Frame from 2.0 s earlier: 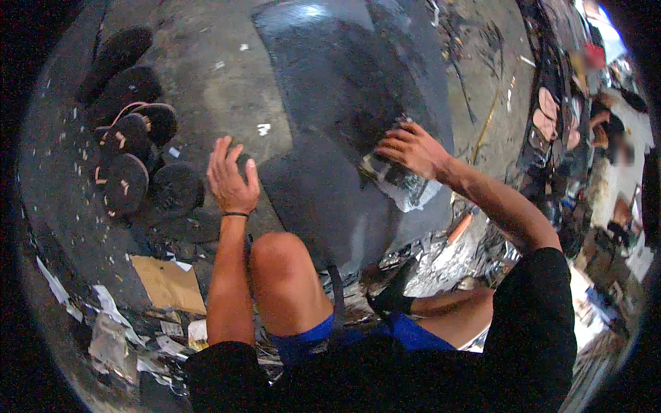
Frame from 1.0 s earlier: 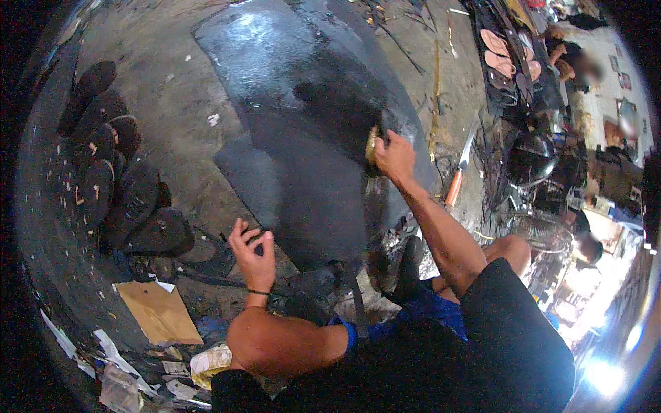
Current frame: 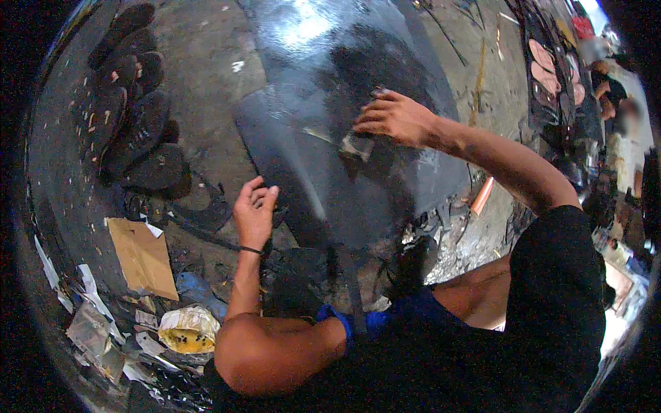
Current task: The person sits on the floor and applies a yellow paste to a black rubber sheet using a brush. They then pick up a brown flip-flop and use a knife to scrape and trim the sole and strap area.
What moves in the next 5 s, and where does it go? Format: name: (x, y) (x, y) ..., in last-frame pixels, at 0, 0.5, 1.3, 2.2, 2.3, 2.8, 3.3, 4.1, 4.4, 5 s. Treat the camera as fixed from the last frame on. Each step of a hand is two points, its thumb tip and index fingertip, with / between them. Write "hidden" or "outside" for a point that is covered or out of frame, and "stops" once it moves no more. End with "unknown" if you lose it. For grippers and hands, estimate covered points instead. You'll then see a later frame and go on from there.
black glue spreader: (356, 145) (421, 168) (357, 78) (289, 90) (288, 71) (279, 126) (314, 179) (345, 201) (367, 123) (352, 123)
large black rubber sheet: (341, 129) (351, 113) (348, 96) (346, 88) (352, 88) (354, 101) stops
left hand: (276, 188)/(264, 180) (270, 152)/(259, 157) (298, 190)/(283, 168) (301, 202)/(283, 180) (306, 210)/(293, 191) (299, 221)/(302, 217) (294, 228)/(295, 221) (289, 228)/(289, 226) (289, 222)/(285, 223) (286, 231)/(283, 234)
right hand: (384, 135)/(355, 126) (437, 181)/(428, 167) (362, 66)/(377, 72) (308, 76)/(301, 70) (308, 66)/(298, 60) (315, 125)/(295, 112) (328, 171)/(329, 161) (372, 201)/(354, 188) (382, 129)/(384, 126) (385, 124)/(367, 112)

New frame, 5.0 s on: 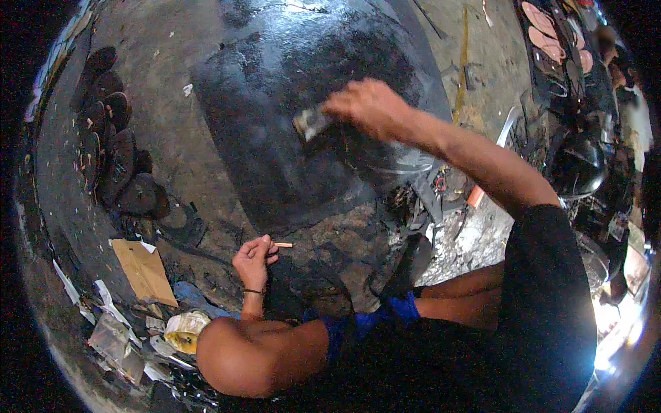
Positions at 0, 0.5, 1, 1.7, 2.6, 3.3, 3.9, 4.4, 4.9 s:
black glue spreader: (313, 121) (373, 153) (341, 15) (399, 160) (350, 4) (383, 42) (408, 139) (391, 190) (317, 67)
large black rubber sheet: (315, 108) (315, 108) (315, 108) (315, 108) (299, 93) (309, 93) (309, 102) (310, 110) (305, 98)
left hand: (266, 237)/(265, 239) (262, 228)/(262, 229) (260, 230)/(260, 233) (251, 233)/(250, 233) (226, 246)/(226, 248) (224, 238)/(223, 239) (220, 235)/(219, 237) (219, 235)/(218, 235) (227, 228)/(225, 229)
right hand: (351, 115)/(328, 105) (391, 154)/(387, 141) (348, 16)/(345, 7) (422, 157)/(415, 143) (374, 4)/outside (390, 36)/(381, 23) (426, 148)/(416, 132) (418, 194)/(399, 178) (316, 63)/(324, 59)

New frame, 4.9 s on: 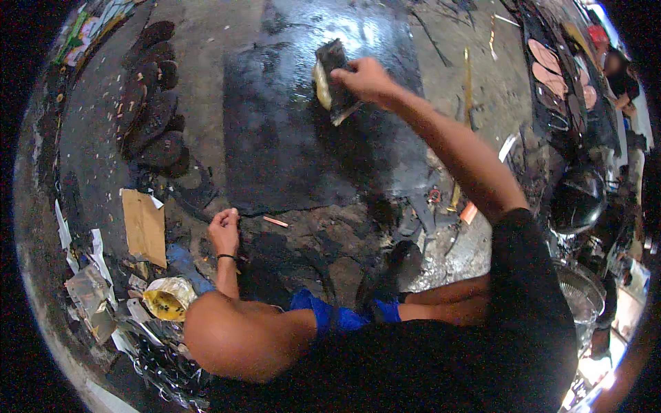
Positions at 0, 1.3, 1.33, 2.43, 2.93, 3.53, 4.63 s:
black glue spreader: (335, 81) (273, 103) (271, 98) (332, 61) (357, 205) (290, 74) (367, 78)
large black rubber sheet: (322, 108) (316, 113) (315, 111) (313, 111) (324, 118) (309, 115) (326, 115)
left hand: (234, 210)/(231, 211) (243, 215)/(242, 217) (243, 215)/(242, 217) (238, 215)/(235, 218) (238, 214)/(235, 218) (243, 216)/(241, 220) (233, 221)/(231, 224)
right hand: (334, 76)/(342, 75) (276, 98)/(283, 90) (276, 96)/(279, 88) (343, 69)/(337, 58) (381, 202)/(369, 187) (308, 74)/(298, 65) (387, 86)/(374, 76)

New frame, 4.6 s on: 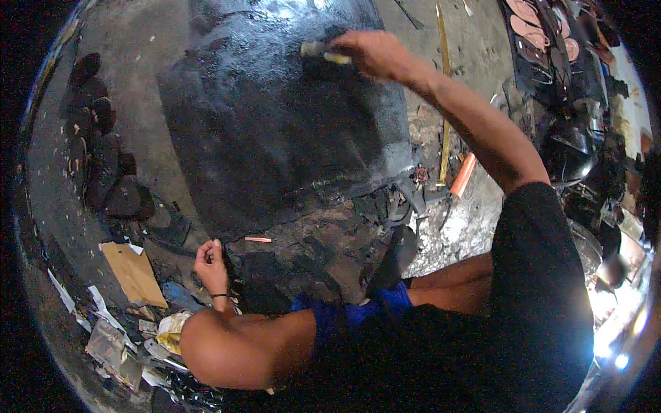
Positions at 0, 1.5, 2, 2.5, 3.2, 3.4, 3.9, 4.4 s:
black glue spreader: (325, 52) (195, 333) (147, 407) (132, 240) (196, 371) stops
large black rubber sheet: (284, 108) (132, 276) stops
plastic tub of yellow paste: (172, 332) (188, 323) (187, 331) (199, 354) (210, 359) (210, 359) hidden hidden
brown cardboard piece: (132, 274) (132, 274) (132, 274) (142, 252) (198, 383) (192, 380) stops
left hand: (215, 242)/(214, 244) (193, 338)/(192, 334) (193, 338)/(193, 333) (215, 358)/(215, 353) (247, 344)/(245, 335) (192, 330)/(187, 325) (155, 335)/(151, 340) (162, 324)/(162, 321)
right hand: (351, 58)/(334, 48) (213, 330)/(201, 333) (140, 393)/(131, 384) (130, 233)/(131, 218) (184, 357)/(175, 342) (150, 293)/(151, 284) (218, 269)/(223, 262) (507, 143)/(499, 147)

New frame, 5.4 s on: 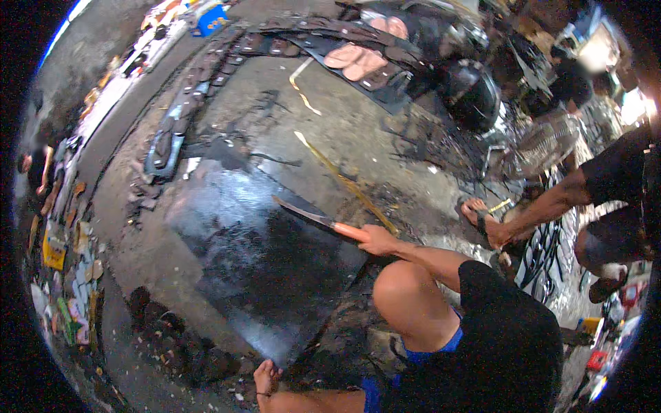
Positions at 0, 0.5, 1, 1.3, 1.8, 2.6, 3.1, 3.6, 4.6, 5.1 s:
large black rubber sheet: (263, 258) (203, 292) (254, 396) (276, 369) (527, 167) (268, 309) (268, 309) hidden hidden hidden
long orange-handled knife: (325, 220) (226, 216) (154, 121) outside (508, 60) (355, 262) (247, 244) (96, 189) (88, 185) (100, 176)
left hand: (265, 362)/(269, 367) (203, 386)/(212, 389) outside unknown
right hand: (351, 248)/(354, 236) (296, 251)/(295, 228) (309, 222)/(301, 188) outside (568, 112)/(563, 116) (392, 304)/(410, 304) (246, 288)/(282, 298) (87, 195)/(101, 191) (81, 188)/(87, 188) (90, 177)/(103, 169)

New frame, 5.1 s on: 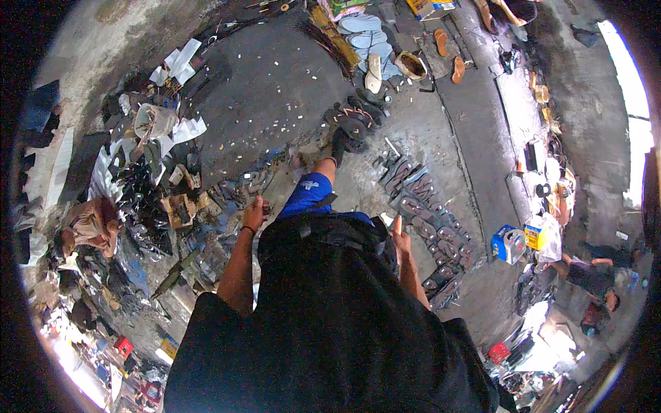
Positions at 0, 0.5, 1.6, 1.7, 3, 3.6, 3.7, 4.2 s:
long orange-handled knife: (399, 219) (408, 232) (382, 245) (385, 244) (192, 67) (199, 66) (197, 64) (190, 74)
black flip-flop: (274, 184) (274, 184) (363, 133) (376, 111) hidden hidden hidden hidden
rectangular sharpening stone: hidden hidden hidden hidden hidden (142, 153) (136, 151) (144, 179)
left hand: (261, 194)/(267, 202) (261, 198)/(266, 205) (360, 137)/(358, 137) (378, 115)/(375, 116) (169, 162)/(170, 165) (146, 144)/(145, 156) (136, 147)/(142, 148) (149, 181)/(148, 180)
right hand: (394, 228)/(393, 233) (401, 244)/(399, 248) (367, 247)/(365, 253) (371, 245)/(369, 251) (201, 79)/(205, 67) (207, 80)/(211, 68) (206, 79)/(210, 67) (205, 83)/(202, 69)

